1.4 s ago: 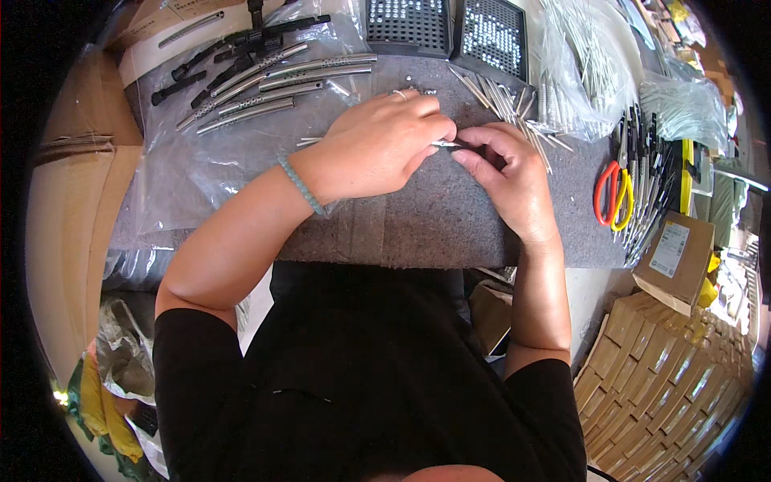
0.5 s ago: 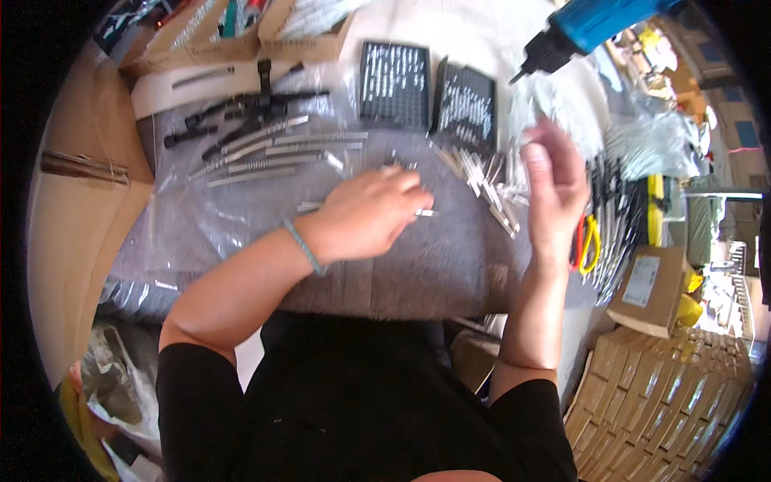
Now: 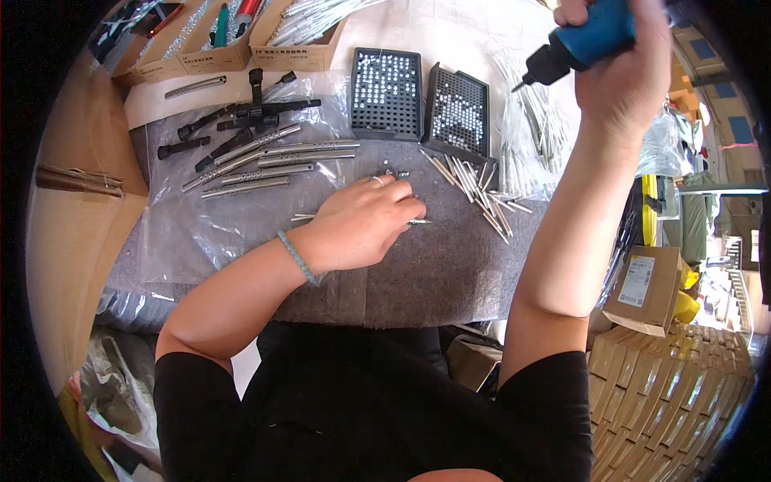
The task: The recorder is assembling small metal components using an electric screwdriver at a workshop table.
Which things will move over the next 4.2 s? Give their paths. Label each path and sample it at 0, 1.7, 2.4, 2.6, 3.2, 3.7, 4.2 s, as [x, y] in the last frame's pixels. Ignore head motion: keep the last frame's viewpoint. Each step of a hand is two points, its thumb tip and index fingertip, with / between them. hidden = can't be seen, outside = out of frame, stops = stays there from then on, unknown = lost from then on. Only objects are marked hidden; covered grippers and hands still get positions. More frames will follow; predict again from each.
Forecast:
blue electric screwdriver: [596, 34] [550, 109] [524, 158] [525, 156] [510, 166] [519, 152] [504, 154]
left hand: [400, 229]/[412, 217] [402, 222]/[415, 210] [398, 220]/[404, 205] [398, 218]/[404, 206] stops
right hand: outside [615, 109]/[554, 65] [555, 178]/[482, 104] [564, 182]/[486, 107] [544, 242]/[464, 101] [581, 224]/[478, 121] [531, 214]/[441, 122]

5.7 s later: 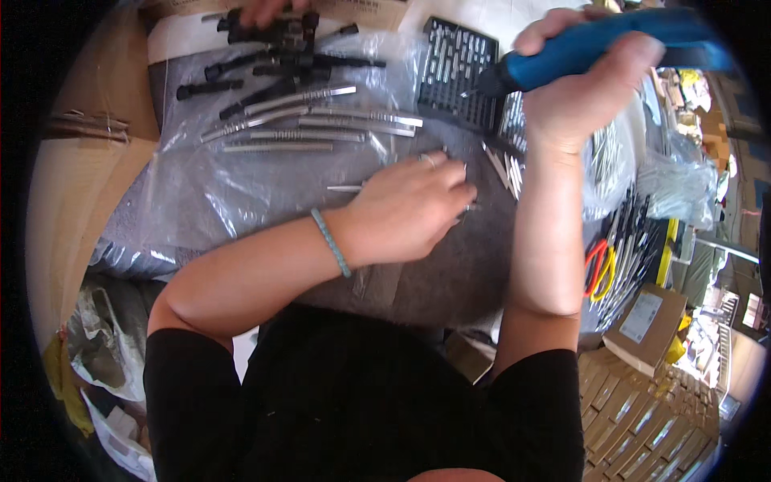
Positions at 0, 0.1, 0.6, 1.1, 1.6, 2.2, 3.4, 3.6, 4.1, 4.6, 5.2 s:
blue electric screwdriver: [600, 46] [626, 107] [611, 228] [596, 212] [588, 213] [582, 206] [710, 191] stops
thin metal rod assembly with black end: [464, 206] [467, 203] [458, 204] [454, 205] [455, 206] [454, 207] [376, 186] [398, 152] [464, 202] [468, 244] [470, 235]
black plastic slotted housing: [255, 98] [255, 98] [255, 98] [255, 98] [255, 98] [255, 98] [254, 95] [253, 95] [403, 184] [387, 168] [391, 168]
left hand: [447, 220]/[462, 199] [445, 216]/[458, 195] [444, 211]/[451, 198] [445, 212]/[451, 200] [446, 212]/[450, 200] [446, 213]/[449, 202] [242, 90]/[240, 82] [237, 113]/[237, 96] [407, 222]/[429, 200] [380, 180]/[395, 181] [385, 189]/[405, 179]
right hand: [663, 54]/[592, 14] [713, 149]/[639, 56] [664, 302]/[624, 165] [660, 284]/[609, 151] [652, 289]/[603, 150] [648, 283]/[586, 154] [390, 198]/[399, 168] [407, 190]/[413, 160] [453, 235]/[449, 216] [474, 267]/[478, 247] [475, 257]/[480, 237]

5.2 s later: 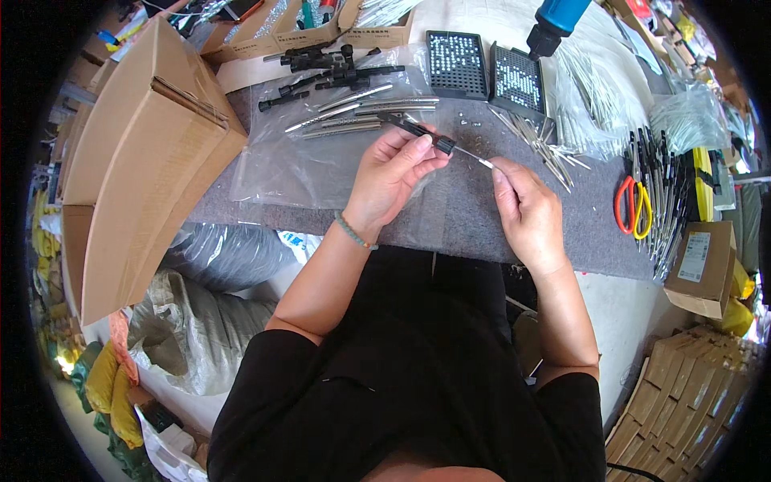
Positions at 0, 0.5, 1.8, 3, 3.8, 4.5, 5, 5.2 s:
thin metal rod assembly with black end: [485, 163] [477, 164] [477, 156] [480, 154] [472, 165] [466, 170] [461, 165] [460, 164]
black plastic slotted housing: [419, 131] [425, 133] [425, 132] [417, 127] [431, 143] [434, 141] [435, 134] [435, 132]
left hand: [417, 141]/[429, 133] [414, 136]/[424, 135] [414, 137]/[421, 135] [416, 136]/[427, 127] [438, 154]/[447, 141] [439, 154]/[464, 156] [436, 151]/[459, 146] [437, 149]/[459, 145]
right hand: [494, 178]/[494, 164] [485, 180]/[486, 165] [482, 170]/[485, 157] [483, 164]/[484, 156] [478, 185]/[484, 157] [464, 184]/[466, 167] [463, 177]/[466, 163] [462, 177]/[462, 161]

